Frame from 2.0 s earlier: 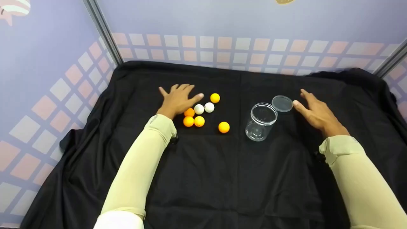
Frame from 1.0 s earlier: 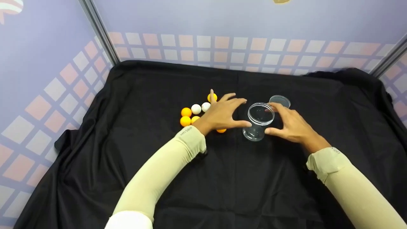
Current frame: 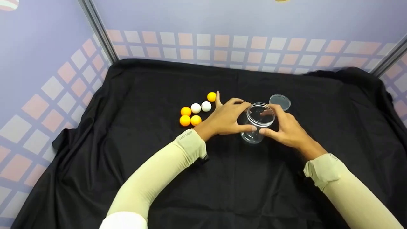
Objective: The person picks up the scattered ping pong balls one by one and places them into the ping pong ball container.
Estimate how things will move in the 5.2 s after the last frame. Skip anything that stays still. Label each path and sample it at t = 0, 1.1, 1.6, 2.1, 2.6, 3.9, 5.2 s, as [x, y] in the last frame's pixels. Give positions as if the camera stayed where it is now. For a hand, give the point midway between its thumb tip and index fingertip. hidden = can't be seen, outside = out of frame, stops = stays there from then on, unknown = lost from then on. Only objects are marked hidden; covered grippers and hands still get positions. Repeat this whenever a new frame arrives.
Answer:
clear plastic jar: [258, 123] [258, 149] [258, 151] [256, 151] [255, 153] stops
left hand: [252, 115] [251, 143] [251, 145] [249, 145] [247, 147] [246, 149] [220, 130]
right hand: [260, 117] [260, 144] [259, 145] [258, 146] [256, 147] stops

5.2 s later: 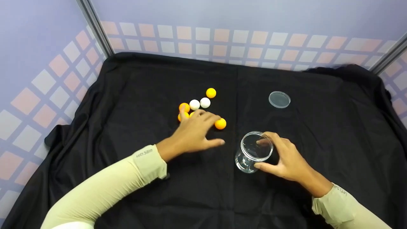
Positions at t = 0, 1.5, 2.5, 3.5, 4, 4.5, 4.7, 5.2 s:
orange ping pong ball: [183, 117] [183, 117] [183, 117] [191, 116] [202, 118] [214, 121] [219, 123] [232, 124]
left hand: [220, 127] [186, 114] [183, 114] [192, 113] [202, 116] [213, 118] [218, 120] [231, 121]

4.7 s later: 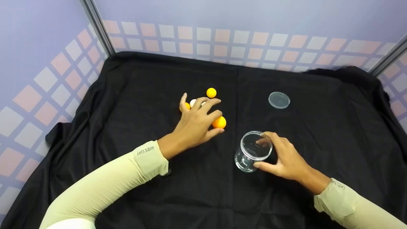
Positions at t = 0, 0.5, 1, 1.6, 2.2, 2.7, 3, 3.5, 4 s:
orange ping pong ball: [219, 122] [232, 123] [243, 126] [251, 130] [259, 136] [260, 137] [261, 137] [261, 137] [249, 150]
left hand: [219, 120] [231, 121] [243, 124] [251, 129] [259, 135] stops

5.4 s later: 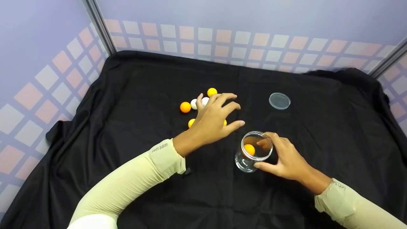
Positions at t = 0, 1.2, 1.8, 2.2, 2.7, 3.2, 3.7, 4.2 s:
left hand: [239, 113] [213, 109] [201, 113] [197, 116] [196, 119] stops

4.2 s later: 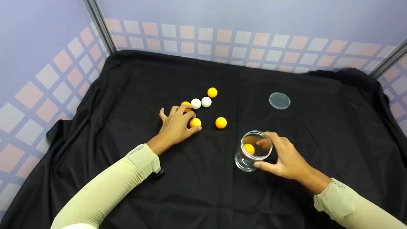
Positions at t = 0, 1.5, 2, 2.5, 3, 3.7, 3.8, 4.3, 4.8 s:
orange ping pong ball: [195, 123] [226, 123] [240, 125] [250, 130] [259, 136] [262, 140] [263, 141] [262, 140] [257, 148]
left hand: [196, 121] [226, 121] [241, 123] [251, 128] [259, 134] [262, 138] stops

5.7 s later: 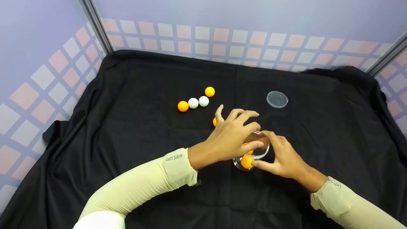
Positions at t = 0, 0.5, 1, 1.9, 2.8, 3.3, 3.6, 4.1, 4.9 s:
left hand: [257, 134] [255, 128] [248, 114] [226, 105] [219, 112] [220, 114] [220, 116] [219, 118] [218, 120]

